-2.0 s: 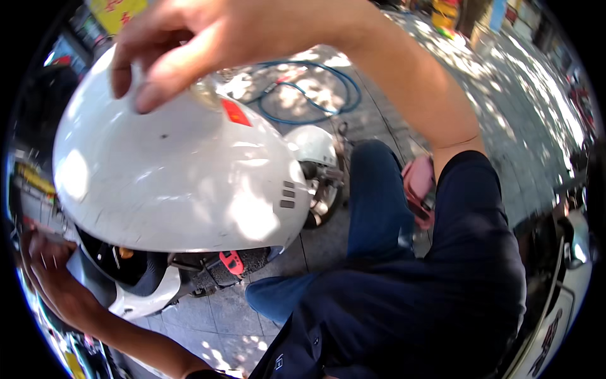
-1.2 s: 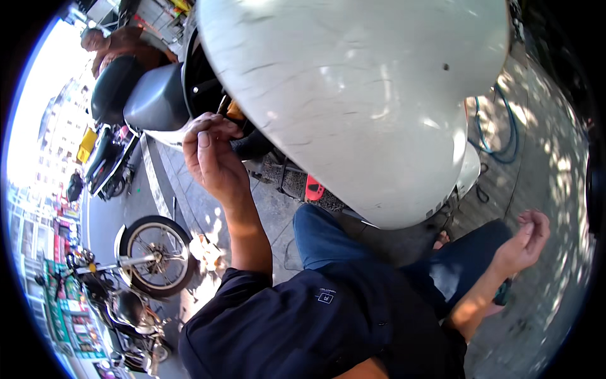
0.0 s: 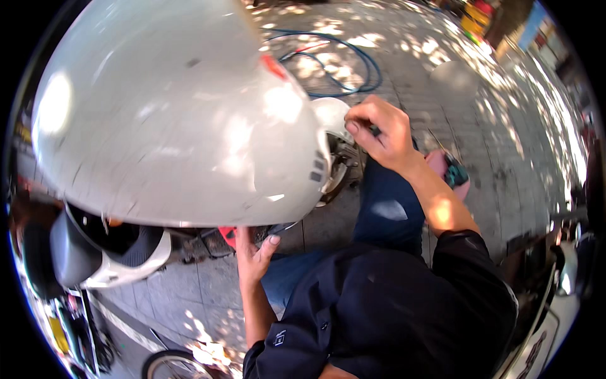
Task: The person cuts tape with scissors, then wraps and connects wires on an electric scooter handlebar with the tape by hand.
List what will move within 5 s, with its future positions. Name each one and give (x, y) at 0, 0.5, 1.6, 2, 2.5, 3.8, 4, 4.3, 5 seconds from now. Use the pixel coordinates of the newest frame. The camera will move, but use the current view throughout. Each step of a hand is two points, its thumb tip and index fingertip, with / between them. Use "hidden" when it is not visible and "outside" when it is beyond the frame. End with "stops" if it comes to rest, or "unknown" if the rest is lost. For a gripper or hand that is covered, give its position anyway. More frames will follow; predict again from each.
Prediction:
black electrical tape roll: hidden hidden (354, 180) (361, 174) (384, 150) (379, 152) (373, 157) (384, 162) (392, 148)
left hand: (277, 236)/(257, 208) (276, 233)/(260, 226) (307, 250)/(304, 253) (359, 200)/(351, 193) (385, 162)/(372, 142) (376, 162)/(372, 158) (370, 166)/(368, 163) (370, 170)/(373, 170) (362, 168)/(366, 167)
right hand: (353, 123)/(355, 115) (431, 195)/(450, 194) (364, 187)/(359, 178) (367, 182)/(362, 171) (392, 161)/(385, 144) (391, 161)/(385, 152) (386, 165)/(381, 159) (390, 171)/(384, 156) (399, 150)/(376, 156)

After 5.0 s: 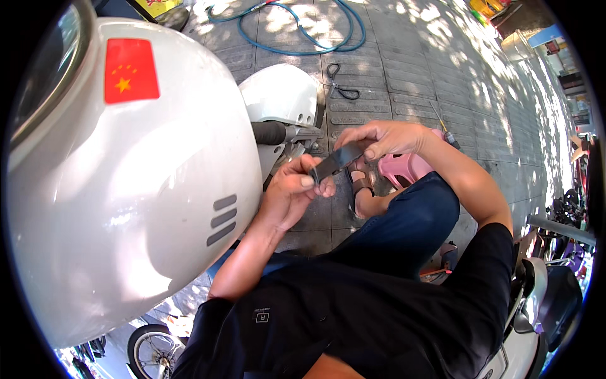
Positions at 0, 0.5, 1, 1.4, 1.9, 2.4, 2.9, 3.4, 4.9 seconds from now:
black electrical tape roll: (358, 148) (309, 175) (317, 168) (319, 155) (350, 110) (381, 110) (394, 125) (391, 129) hidden
black-handled scissors: (338, 85) (338, 85) (343, 102) (349, 119) (430, 91) (375, 227) (401, 251) (403, 241) hidden
left hand: (309, 179)/(316, 175) (297, 197)/(298, 196) (306, 187)/(305, 187) (305, 174)/(306, 171) (326, 136)/(327, 133) (332, 134)/(336, 126) (343, 155)/(347, 149) (333, 164)/(341, 156) (334, 227)/(337, 220)
right hand: (368, 150)/(339, 147) (351, 97)/(348, 91) (347, 125)/(348, 119) (355, 139)/(355, 131) (437, 152)/(433, 141) (381, 252)/(339, 203) (407, 236)/(359, 202) (405, 215)/(359, 196) (415, 125)/(411, 110)

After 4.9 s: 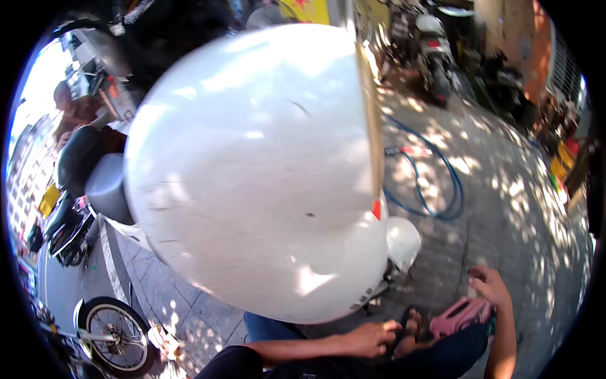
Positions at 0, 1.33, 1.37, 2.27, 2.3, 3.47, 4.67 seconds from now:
short strip of black tape: hidden (111, 149) (112, 145) (61, 64) (61, 63) (55, 78) (61, 67)
left hand: (382, 347)/(387, 341) (98, 181)/(96, 159) (97, 181)/(95, 158) unknown
right hand: (471, 283)/(471, 272) (112, 165)/(130, 132) (116, 160)/(132, 129) (71, 52)/(84, 57) (70, 53)/(83, 57) (59, 61)/(61, 65) (52, 73)/(64, 67)

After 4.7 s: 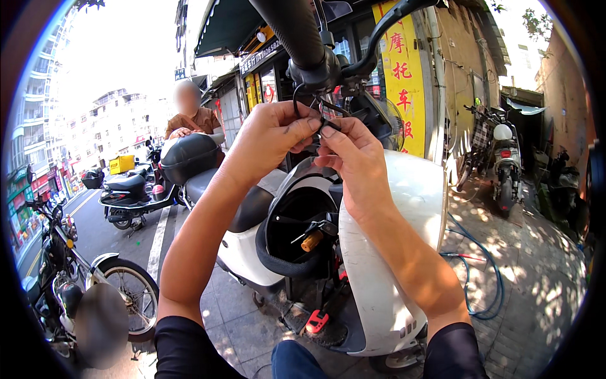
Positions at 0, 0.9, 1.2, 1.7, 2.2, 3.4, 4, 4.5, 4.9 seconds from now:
short strip of black tape: (328, 126) (328, 127) (324, 126) (310, 126) (309, 125) (312, 128) (314, 124) (321, 121) (321, 119)
thin scooter handlebar wires: (321, 107) (319, 108) (316, 106) (312, 109) (313, 107) hidden (314, 129) (323, 109) (323, 108)
left hand: (317, 120)/(316, 122) (309, 122)/(308, 134) (308, 126)/(310, 137) (306, 138)/(298, 148) (306, 139)/(299, 141) (307, 137)/(296, 139) (306, 140)/(294, 135) (309, 121)/(307, 117) (313, 116)/(308, 119)
right hand: (328, 128)/(326, 126) (344, 129)/(340, 131) (330, 125)/(325, 120) (320, 123)/(315, 122) (313, 119)/(312, 122) (320, 118)/(320, 137) (324, 115)/(324, 137) (331, 123)/(325, 128) (331, 117)/(321, 118)

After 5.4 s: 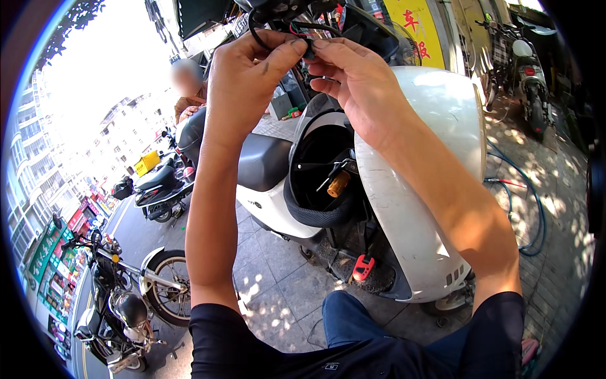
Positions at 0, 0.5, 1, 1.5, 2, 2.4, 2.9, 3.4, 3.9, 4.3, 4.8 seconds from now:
short strip of black tape: (309, 49) (296, 52) (295, 51) (282, 50) (294, 60) (285, 60) hidden hidden hidden hidden hidden
thin scooter handlebar wires: (302, 34) (296, 39) (296, 37) (285, 33) (295, 42) (290, 42) (300, 38) (299, 39) (297, 39) (302, 39) (304, 40)
left hand: (298, 44)/(294, 50) (282, 44)/(283, 49) (275, 56)/(278, 53) (281, 64)/(277, 62) (285, 69)/(281, 56) (271, 59)/(278, 53) (290, 43)/(291, 48) (280, 39)/(297, 42) (278, 40)/(295, 41) (291, 39)/(308, 37) (292, 40)/(313, 38)
right hand: (322, 41)/(312, 47) (328, 46)/(316, 52) (305, 50)/(296, 53) (296, 48)/(289, 53) (295, 45)/(299, 56) (293, 54)/(294, 63) (294, 57)/(297, 68) (297, 56)/(295, 65) (294, 54)/(293, 65) (305, 56)/(298, 64) (317, 51)/(308, 55)

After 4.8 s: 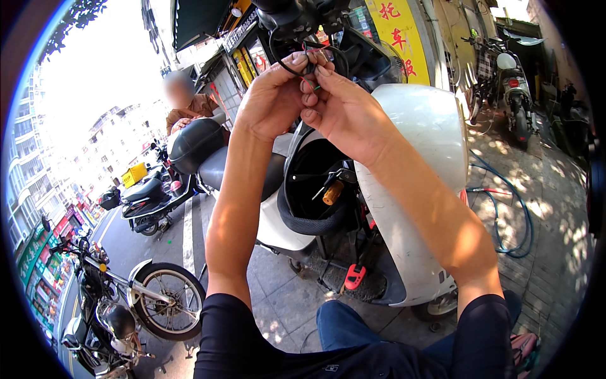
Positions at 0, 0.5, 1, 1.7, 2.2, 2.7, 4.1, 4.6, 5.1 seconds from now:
thin scooter handlebar wires: (311, 57) (310, 54) (305, 54) (315, 55) (311, 54) (316, 68) (316, 64) (316, 61) (310, 46)
left hand: (300, 57)/(317, 56) (294, 56)/(308, 57) (286, 53)/(302, 53) (303, 53)/(317, 53) (303, 51)/(315, 56) (283, 64)/(308, 66) (311, 82)/(309, 71) (316, 78)/(310, 72) (288, 53)/(304, 61)
right hand: (321, 68)/(314, 71) (313, 67)/(309, 75) (305, 68)/(305, 80) (316, 67)/(313, 78) (315, 68)/(312, 77) (326, 81)/(328, 86) (337, 79)/(337, 74) (333, 70)/(335, 70) (332, 49)/(337, 50)

